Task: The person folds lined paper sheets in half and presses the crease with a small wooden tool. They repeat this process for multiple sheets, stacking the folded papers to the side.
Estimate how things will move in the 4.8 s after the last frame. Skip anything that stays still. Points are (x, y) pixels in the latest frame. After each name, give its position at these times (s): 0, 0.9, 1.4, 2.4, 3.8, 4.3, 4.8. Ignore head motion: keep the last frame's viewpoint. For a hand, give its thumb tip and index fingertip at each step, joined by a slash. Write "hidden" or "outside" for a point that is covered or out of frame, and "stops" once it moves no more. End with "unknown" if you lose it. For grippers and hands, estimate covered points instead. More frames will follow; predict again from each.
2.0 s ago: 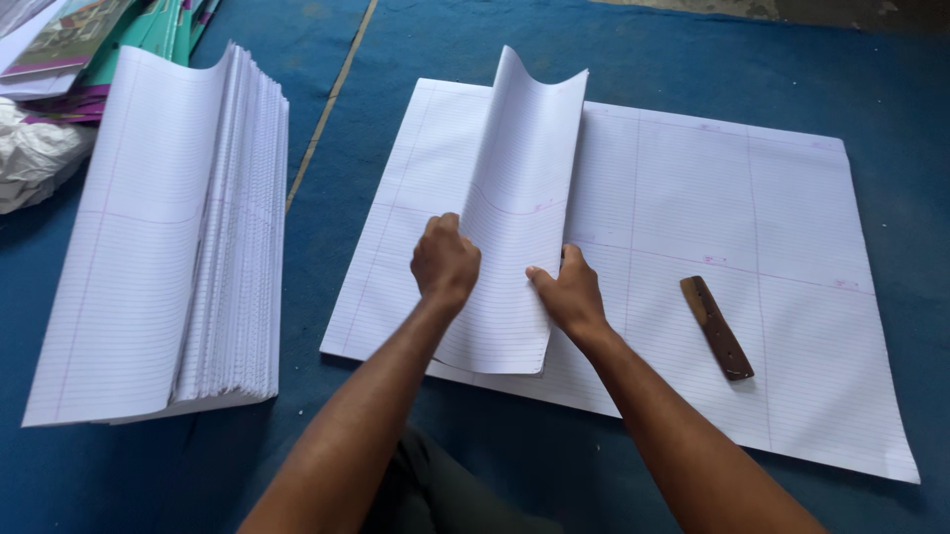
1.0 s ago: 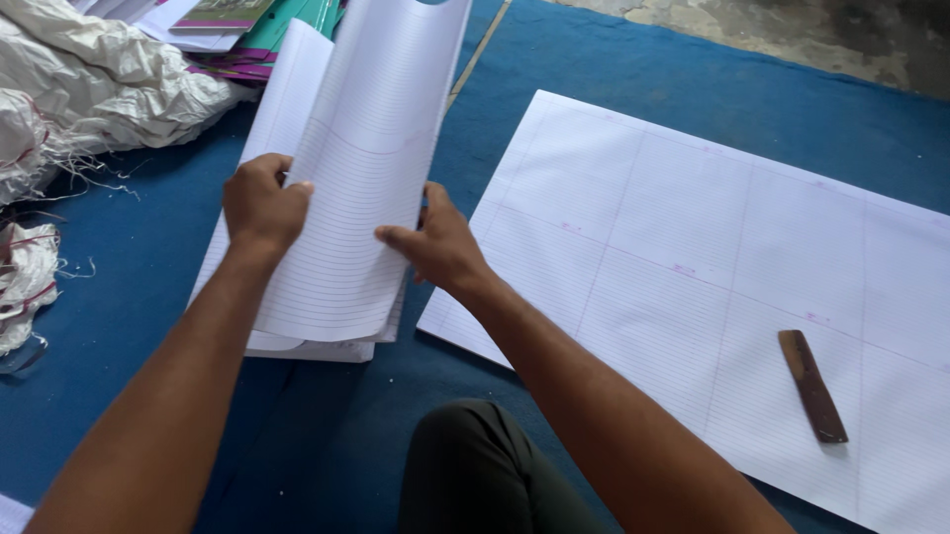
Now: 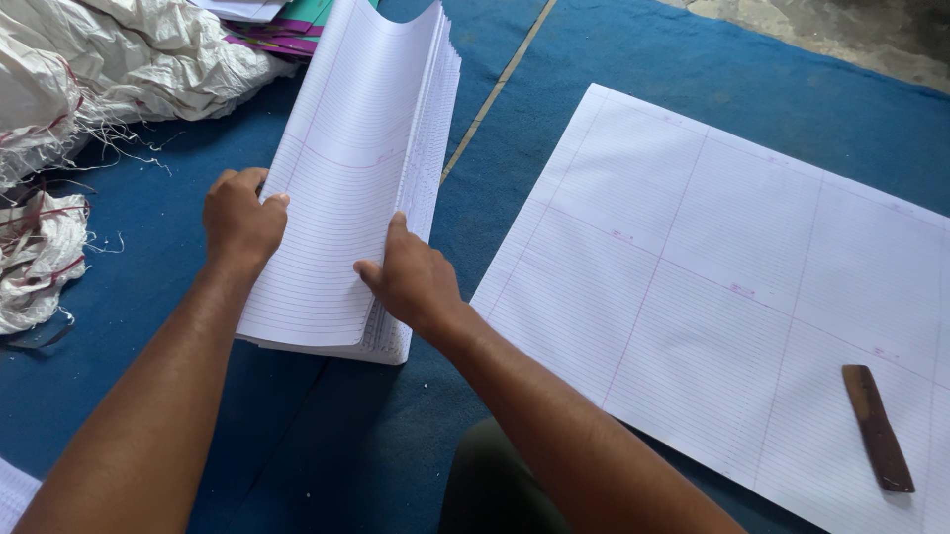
small flat wooden tool: (877, 429) (877, 429) (877, 429) (884, 439) outside stops
left hand: (282, 198)/(268, 182) (311, 186)/(281, 141) (489, 183)/(494, 156) (740, 421)/(743, 411) outside outside outside
right hand: (355, 264)/(406, 215) (423, 243)/(450, 214) (573, 275)/(583, 264) (875, 443)/(896, 430) outside outside outside

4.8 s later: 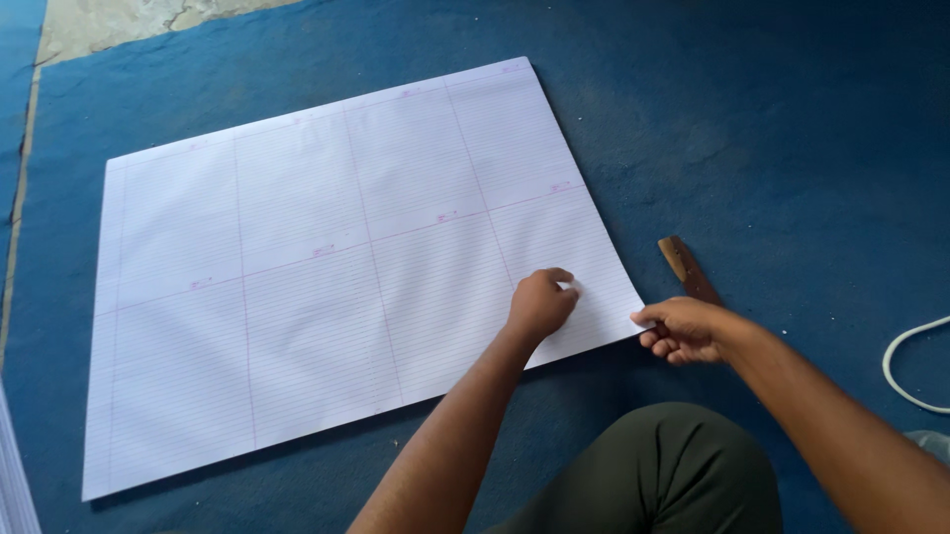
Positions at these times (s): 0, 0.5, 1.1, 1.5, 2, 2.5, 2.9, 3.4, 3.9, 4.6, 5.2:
left hand: (572, 291)/(569, 281) (536, 229)/(550, 236) (535, 228)/(551, 233) (538, 227)/(554, 235) (517, 209)/(539, 212) (495, 202)/(523, 205) (480, 188)/(510, 191) (480, 180)/(504, 180) (536, 172)/(508, 177) (537, 189)/(491, 163) (553, 183)/(535, 178)
right hand: (635, 315)/(642, 332) (602, 298)/(629, 319) (643, 310)/(647, 331) (630, 297)/(639, 322) (594, 333)/(621, 343) (612, 340)/(637, 345) stops

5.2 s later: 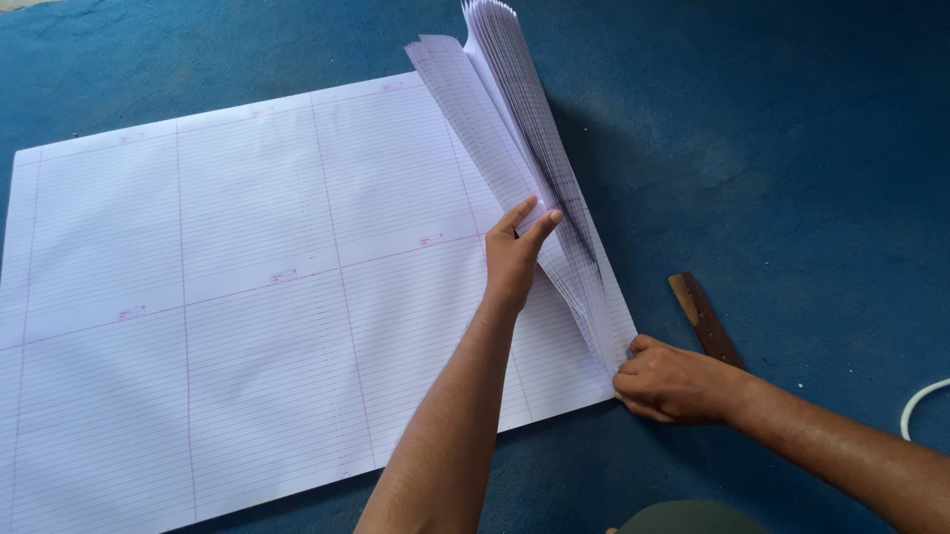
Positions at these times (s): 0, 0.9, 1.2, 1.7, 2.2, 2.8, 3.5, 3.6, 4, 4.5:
left hand: (559, 215)/(536, 201) (547, 233)/(539, 193) (561, 216)/(546, 207) (563, 222)/(545, 208) (545, 231)/(523, 190) (566, 221)/(551, 212) (551, 223)/(546, 231) (549, 226)/(546, 235) (540, 223)/(536, 236) (542, 218)/(538, 231)
right hand: (620, 403)/(640, 405) (618, 399)/(641, 403) (618, 401)/(641, 403) (621, 403)/(642, 404) (622, 401)/(642, 403) (620, 403)/(641, 404) (620, 398)/(633, 402) (621, 397)/(645, 404) (607, 347)/(649, 355) (568, 215)/(564, 247)

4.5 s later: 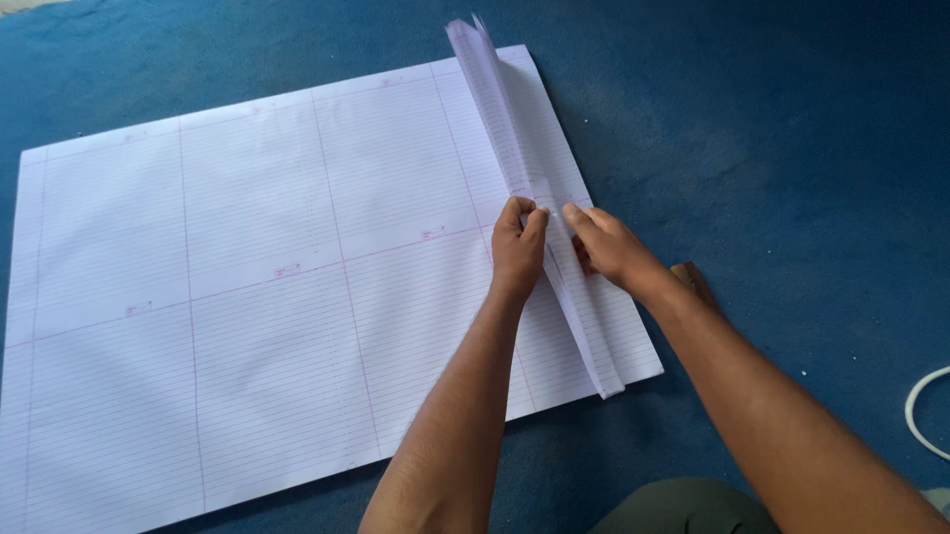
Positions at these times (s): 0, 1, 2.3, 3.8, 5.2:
bunch of large lined paper sheets: (344, 261) (345, 261) (323, 274) (174, 303) (138, 313)
left hand: (544, 209)/(541, 222) (531, 195)/(535, 187) (372, 254)/(373, 262) (25, 373)/(15, 379) outside
right hand: (570, 205)/(566, 238) (601, 236)/(612, 247) (399, 272)/(416, 267) (261, 320)/(297, 246) (238, 288)/(272, 235)

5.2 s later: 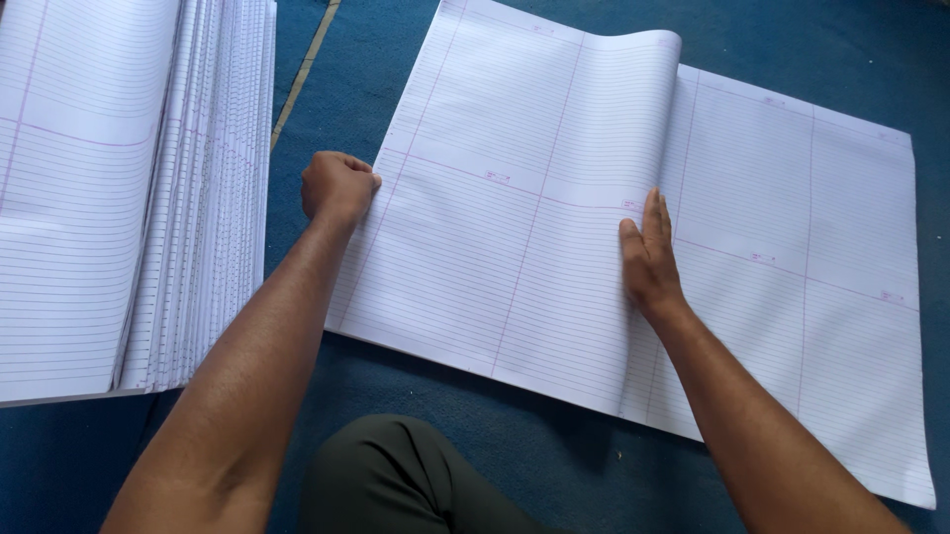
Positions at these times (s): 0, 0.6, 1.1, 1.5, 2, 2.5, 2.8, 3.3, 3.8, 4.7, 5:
bunch of large lined paper sheets: (520, 193) (514, 189) (526, 195) (527, 192) (534, 192) (532, 192) (538, 193) stops
left hand: (377, 179)/(372, 179) (370, 178)/(366, 176) (509, 196)/(522, 177) (558, 233)/(596, 197) (569, 257)/(600, 201) (586, 290)/(598, 200) (587, 292)/(597, 203) (585, 285)/(620, 210) stops
right hand: (624, 221)/(657, 192) (605, 228)/(649, 190) (604, 230)/(648, 194) (606, 229)/(619, 191) (611, 232)/(625, 193) (608, 238)/(625, 196) (660, 253)/(668, 211) (791, 326)/(800, 290) (938, 392)/outside outside outside

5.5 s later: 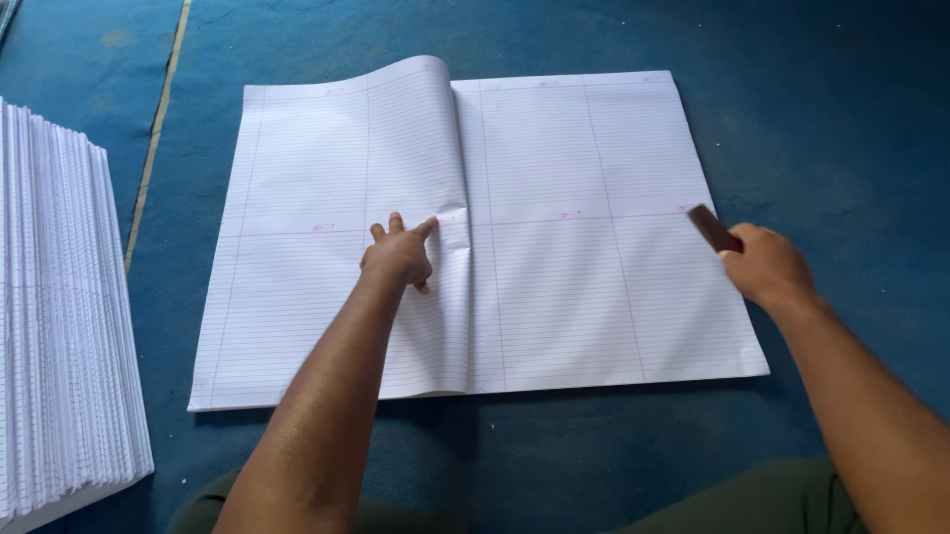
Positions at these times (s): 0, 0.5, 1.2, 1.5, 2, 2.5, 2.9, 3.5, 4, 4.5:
small flat wooden tool: (721, 237) (518, 240) (454, 252) (454, 221) (451, 166) (446, 118) (448, 90) (449, 74) (445, 101) (447, 143)
left hand: (422, 289)/(436, 218) (422, 291)/(423, 214) (417, 294)/(405, 209) (419, 291)/(405, 206) (416, 285)/(402, 203) (412, 280)/(399, 201) (393, 258)/(397, 202) (386, 249)/(394, 200) (415, 283)/(397, 199) (408, 298)/(399, 207)
right hand: (728, 257)/(729, 247) (534, 247)/(532, 240) (481, 261)/(458, 243) (487, 234)/(461, 211) (480, 180)/(458, 158) (467, 133)/(457, 108) (466, 106)/(466, 81) (463, 87)/(470, 62) (463, 118)/(459, 94) (467, 157)/(456, 132)

